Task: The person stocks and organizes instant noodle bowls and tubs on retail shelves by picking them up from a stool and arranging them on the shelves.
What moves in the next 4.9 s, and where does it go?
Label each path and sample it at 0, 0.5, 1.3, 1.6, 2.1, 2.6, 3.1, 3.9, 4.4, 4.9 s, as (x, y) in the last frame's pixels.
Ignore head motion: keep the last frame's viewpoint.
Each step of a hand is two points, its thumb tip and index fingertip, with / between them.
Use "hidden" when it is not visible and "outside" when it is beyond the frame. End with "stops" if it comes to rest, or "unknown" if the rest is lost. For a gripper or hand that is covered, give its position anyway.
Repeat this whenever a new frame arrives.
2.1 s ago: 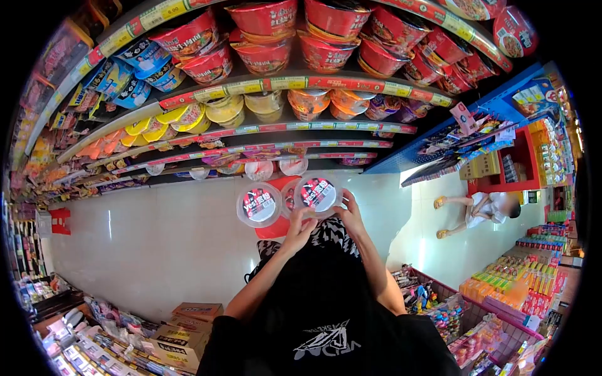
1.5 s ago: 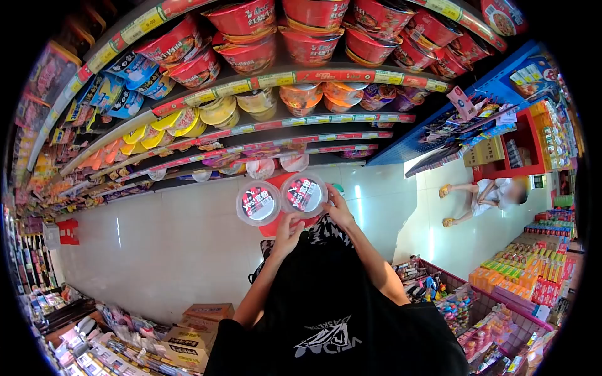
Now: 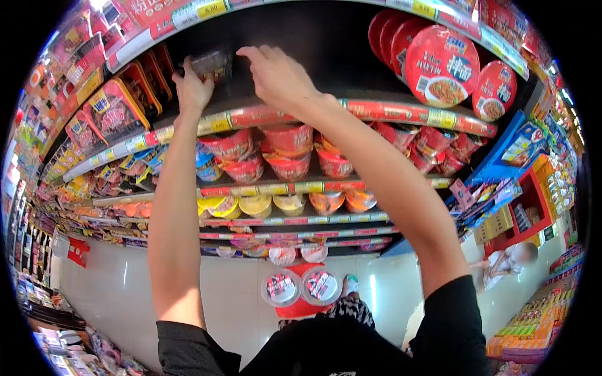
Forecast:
clear noodle tub with printed lid: (211, 66) (205, 63) (202, 57) (211, 61) (219, 61) (235, 111) (294, 299) (278, 286) stops
left hand: (209, 71)/(189, 56) (205, 74)/(193, 63) (188, 61)/(186, 67) (189, 64)/(173, 70) (190, 62)/(189, 62) (171, 124)/(186, 114) (282, 308)/(275, 297) (265, 299)/(252, 291) (312, 315)/(306, 304) (312, 304)/(304, 294)
right hand: (255, 72)/(245, 55) (242, 82)/(236, 47) (240, 86)/(228, 56) (242, 88)/(237, 69) (228, 76)/(246, 52) (277, 100)/(273, 82) (307, 303)/(312, 285) (296, 296)/(304, 277) (338, 280)/(343, 271) (337, 285)/(340, 277)

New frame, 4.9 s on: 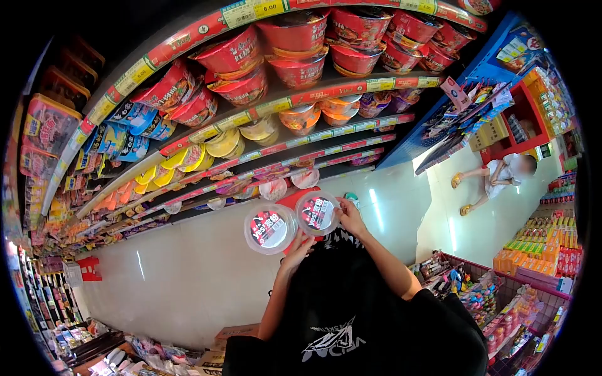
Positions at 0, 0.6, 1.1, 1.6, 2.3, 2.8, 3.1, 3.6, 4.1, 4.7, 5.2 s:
clear noodle tub with printed lid: (318, 212) (323, 216) (336, 213) (329, 205) outside outside outside outside outside stops
clear noodle tub with printed lid: (270, 228) (270, 228) (270, 228) (270, 228) (270, 228) (270, 228) (270, 228) (270, 228) (270, 228) (267, 231) (265, 204)
left hand: (312, 238)/(301, 228) (317, 250)/(307, 229) (323, 273)/(316, 234) (321, 285)/(296, 224) (212, 2)/outside outside outside outside (237, 239)/(228, 234) (256, 244)/(249, 235) (249, 251)/(228, 210)
right hand: (335, 210)/(336, 200) (341, 214)/(342, 202) (356, 216)/(357, 191) (351, 264)/(372, 180) unknown

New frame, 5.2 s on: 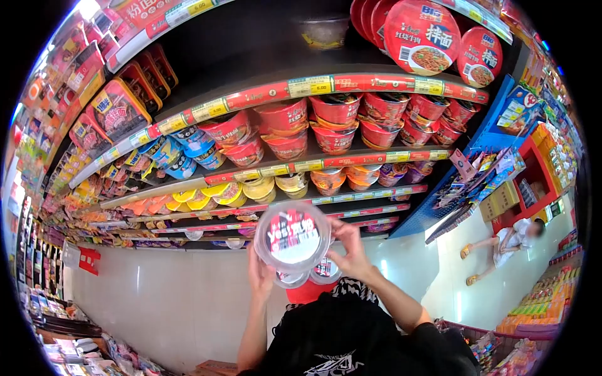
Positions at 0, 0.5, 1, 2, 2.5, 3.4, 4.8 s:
clear noodle tub with printed lid: (293, 236) (313, 42) (311, 6) hidden hidden hidden hidden
clear noodle tub with printed lid: (291, 277) (291, 277) (291, 277) (291, 277) (290, 268) (275, 229) (259, 36)
left hand: (273, 268)/(260, 236) (322, 75)/(284, 36) (315, 13)/(285, 1) (272, 249)/(257, 240) (281, 272)/(271, 267) (246, 258)/(244, 228) (264, 52)/(248, 46)
right hand: (324, 253)/(331, 231) (357, 74)/(364, 46) (334, 28)/(347, 1) (345, 258)/(342, 245) (311, 278)/(305, 259) (305, 251)/(307, 219) (283, 58)/(285, 53)

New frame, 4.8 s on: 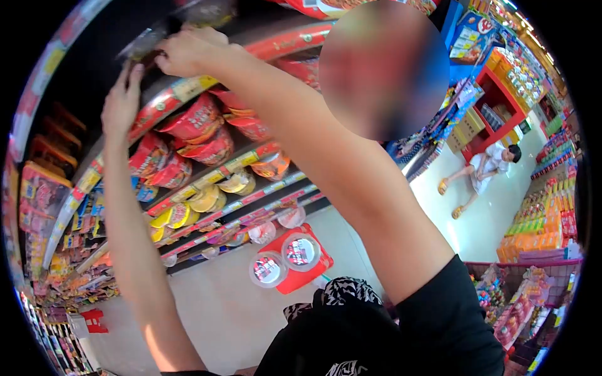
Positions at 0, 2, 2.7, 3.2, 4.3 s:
clear noodle tub with printed lid: (267, 270) (267, 270) (264, 269) (261, 270) (97, 53)

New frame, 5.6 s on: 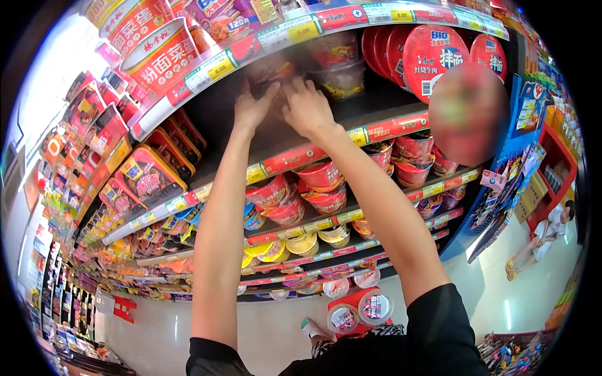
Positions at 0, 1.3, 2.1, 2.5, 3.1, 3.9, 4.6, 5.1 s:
clear noodle tub with printed lid: (375, 307) (372, 306) (247, 177) (232, 127) (232, 119) (231, 125) stops
left hand: (278, 85)/(249, 81) (364, 314)/(360, 308) (252, 228)/(207, 201) (226, 144)/(203, 129) (237, 140)/(211, 119) (345, 322)/(340, 313) (368, 322)/(359, 315) (368, 322)/(360, 318)
right hand: (288, 107)/(288, 86) (387, 318)/(383, 300) (286, 211)/(281, 178) (248, 135)/(253, 108) (250, 139)/(257, 131) (376, 289)/(379, 278) (385, 315)/(394, 303) (383, 320)/(393, 308)

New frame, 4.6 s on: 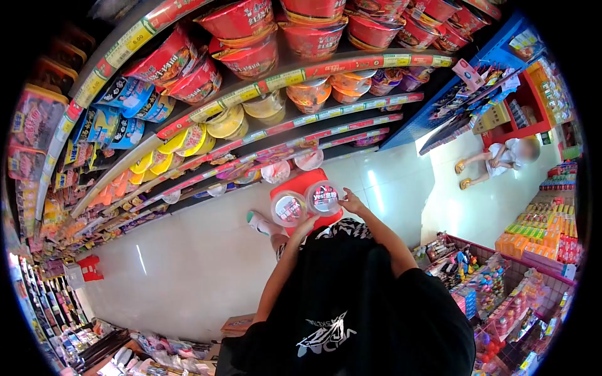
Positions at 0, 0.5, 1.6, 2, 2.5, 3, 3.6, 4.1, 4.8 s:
clear noodle tub with printed lid: (325, 197) (327, 206) (201, 122) hidden hidden hidden hidden hidden outside
left hand: (319, 212)/(307, 205) (319, 213)/(308, 208) (154, 232)/(131, 133) unknown
right hand: (337, 203)/(345, 188) (335, 209)/(344, 195) (255, 164)/(293, 72) unknown

